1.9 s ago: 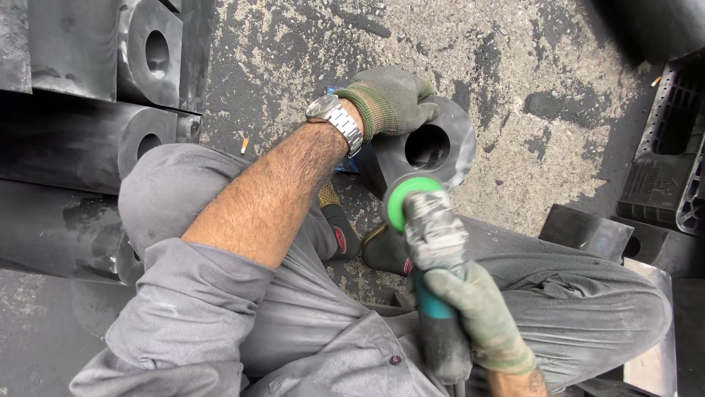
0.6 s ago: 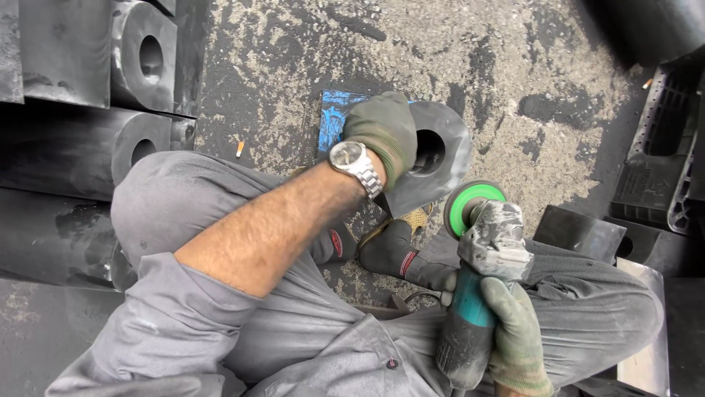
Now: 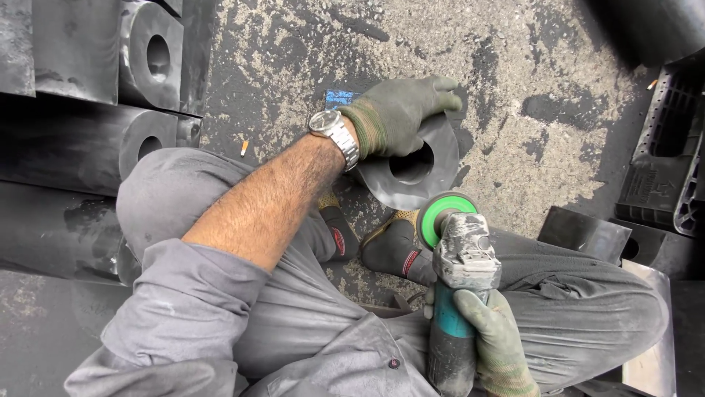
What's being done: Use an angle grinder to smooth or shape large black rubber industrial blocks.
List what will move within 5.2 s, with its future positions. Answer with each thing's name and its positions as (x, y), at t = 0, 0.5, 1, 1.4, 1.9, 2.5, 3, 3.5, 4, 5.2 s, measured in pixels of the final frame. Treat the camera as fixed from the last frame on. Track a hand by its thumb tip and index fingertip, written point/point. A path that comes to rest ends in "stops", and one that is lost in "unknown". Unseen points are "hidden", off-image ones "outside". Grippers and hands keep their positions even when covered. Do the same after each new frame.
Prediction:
teal angle grinder with green disc: (460, 281) (465, 254) (467, 243) (431, 285) (433, 289) (431, 289) (429, 271) (430, 260) (425, 257) (405, 238)
left hand: (416, 146)/(457, 103) (397, 155)/(393, 117) (404, 155)/(400, 114) (404, 153)/(403, 115) (403, 152)/(400, 113) (405, 151)/(396, 115) (406, 149)/(391, 118) (410, 147)/(398, 113) (410, 142)/(398, 115) (397, 117)/(393, 109)
right hand: (463, 294)/(439, 284) (469, 253)/(443, 245) (468, 243)/(442, 239) (434, 295)/(416, 286) (436, 295)/(416, 287) (428, 300)/(412, 292) (431, 278)/(415, 275) (434, 266)/(416, 270) (429, 264)/(412, 268) (406, 246)/(395, 244)

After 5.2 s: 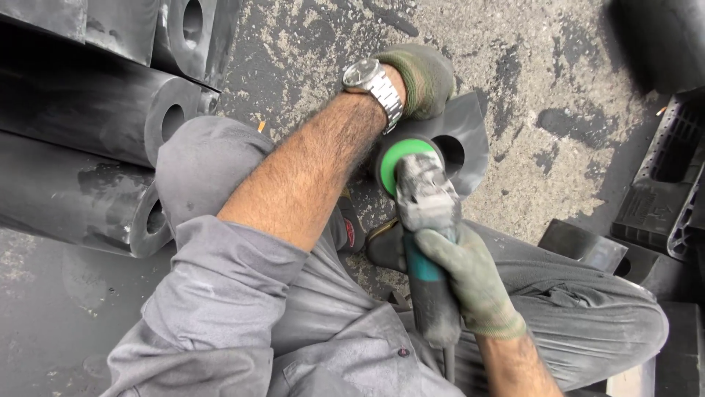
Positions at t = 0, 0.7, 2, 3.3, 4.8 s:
teal angle grinder with green disc: (426, 232) (431, 215) (457, 279) (443, 268) (425, 233)
left hand: (426, 112)/(422, 104) (415, 34)/(411, 28) (433, 149)/(463, 113) (418, 123)/(415, 85) (411, 107)/(415, 100)
right hand: (430, 239)/(413, 237) (432, 217)/(416, 221) (460, 307)/(432, 280) (448, 295)/(425, 272) (428, 261)/(412, 241)

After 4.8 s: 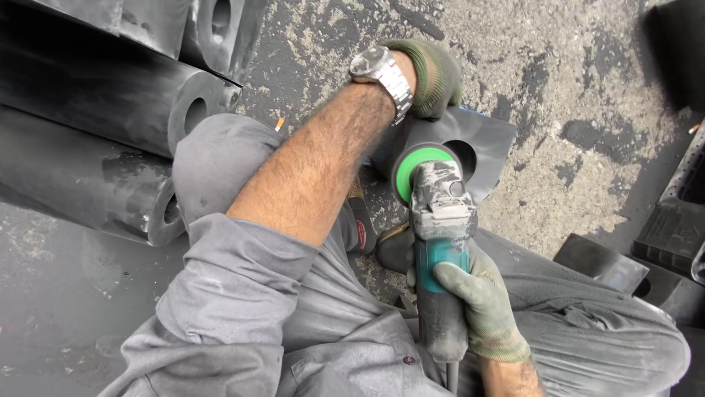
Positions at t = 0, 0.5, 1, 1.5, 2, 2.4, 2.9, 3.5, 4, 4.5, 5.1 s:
teal angle grinder with green disc: (441, 243) (438, 231) (457, 275) (475, 286) (473, 280) (489, 230) (505, 223) (498, 236) (499, 253) (511, 209) (497, 232)
left hand: (433, 114)/(436, 107) (432, 108)/(443, 107) (429, 104)/(444, 106) (421, 100)/(444, 105) stops
right hand: (443, 271)/(426, 249) (442, 259)/(423, 240) (461, 304)/(437, 279) (482, 307)/(452, 283) (482, 300)/(452, 275) (497, 251)/(466, 232) (510, 244)/(476, 227) (510, 256)/(472, 236) (508, 271)/(475, 246) (522, 229)/(480, 213) (506, 252)/(472, 230)

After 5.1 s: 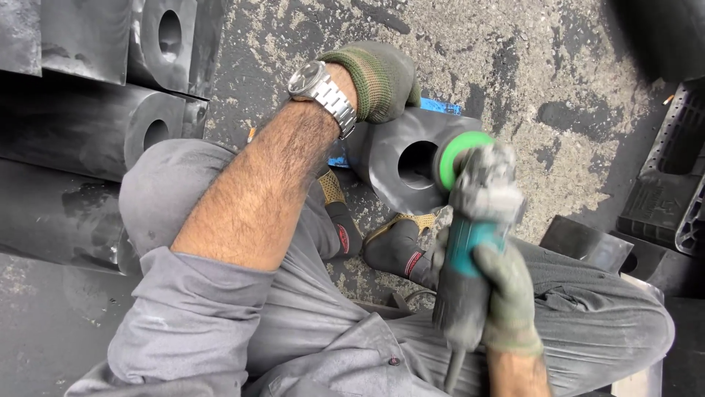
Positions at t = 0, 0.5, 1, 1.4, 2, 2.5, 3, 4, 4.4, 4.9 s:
teal angle grinder with green disc: (474, 229) (489, 209) (477, 287) (456, 286) (440, 283) (446, 276) (454, 286) (478, 284) (559, 271) (563, 283)
left hand: (387, 102)/(413, 102) (389, 99)/(413, 103) (387, 103)/(408, 102) (390, 101)/(409, 102) (393, 103)/(411, 100) (397, 99)/(403, 96) (404, 96)/(404, 91) (393, 93)/(417, 100) (466, 169)/(463, 93) (467, 241)/(487, 202)
right hand: (482, 251)/(451, 228) (496, 229)/(464, 210) (495, 306)/(455, 276) (459, 298)/(436, 283) (445, 293)/(425, 282) (452, 285)/(428, 280) (456, 287)/(432, 279) (477, 292)/(452, 276) (584, 283)/(546, 254) (588, 294)/(551, 260)

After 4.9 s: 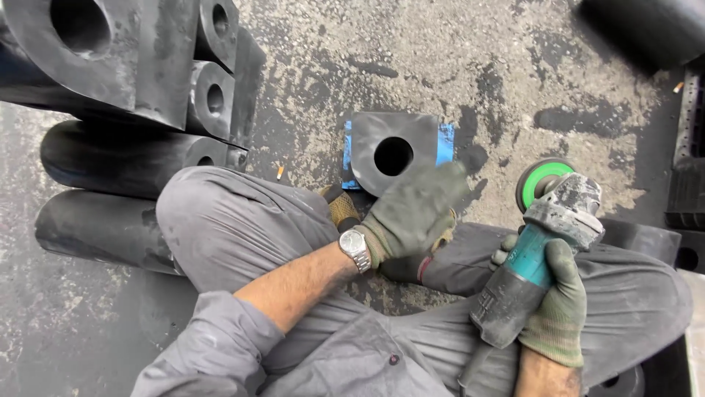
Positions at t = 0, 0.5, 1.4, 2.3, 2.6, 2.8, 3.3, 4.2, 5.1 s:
teal angle grinder with green disc: (540, 245) (522, 245) (519, 246) (480, 221) (474, 213) (468, 221) (469, 226) (472, 213) (465, 234)
left hand: (446, 224)/(456, 186) (431, 242)/(436, 188) (453, 174)/(449, 117) (483, 262)/(471, 289) (480, 257)/(474, 281) (481, 268)/(470, 286) (482, 274)/(473, 289) (476, 265)/(468, 289) (477, 286)/(472, 306)
right hand: (560, 248)/(527, 227) (543, 239)/(509, 229) (532, 240)/(506, 230) (484, 212)/(465, 214) (472, 209)/(456, 215) (466, 218)/(453, 221) (464, 227)/(454, 224) (462, 217)/(450, 218) (456, 239)/(447, 240)

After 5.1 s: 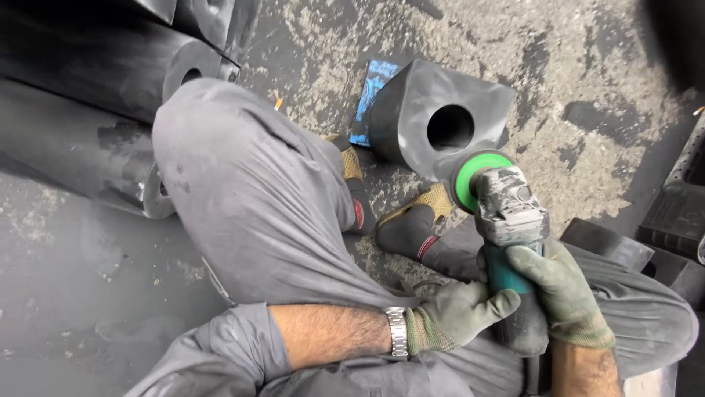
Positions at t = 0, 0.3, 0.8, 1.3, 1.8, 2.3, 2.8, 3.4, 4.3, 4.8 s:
teal angle grinder with green disc: (510, 245) (511, 250) (510, 248) (487, 237) (480, 228) (481, 221) (479, 214) (574, 249) (569, 268) (566, 269)
black D-shaped rubber block with bore: (441, 121) (441, 121) (441, 121) (441, 121) (441, 121) (441, 121) (441, 121) (441, 121) (430, 123) (380, 80)
left hand: (512, 303)/(487, 314) (517, 305)/(493, 317) (521, 312)/(495, 322) (508, 298)/(482, 311) (499, 285)/(478, 294) (496, 281)/(477, 294) (494, 275)/(477, 289) (508, 239)/(489, 196) (477, 167)/(450, 142) (393, 20)/(342, 30)
right hand: (511, 253)/(487, 245) (514, 253)/(491, 245) (516, 256)/(493, 246) (495, 244)/(476, 230) (487, 233)/(471, 214) (484, 231)/(466, 222) (483, 223)/(464, 217) (607, 267)/(556, 238) (604, 269)/(560, 245) (596, 267)/(551, 247)

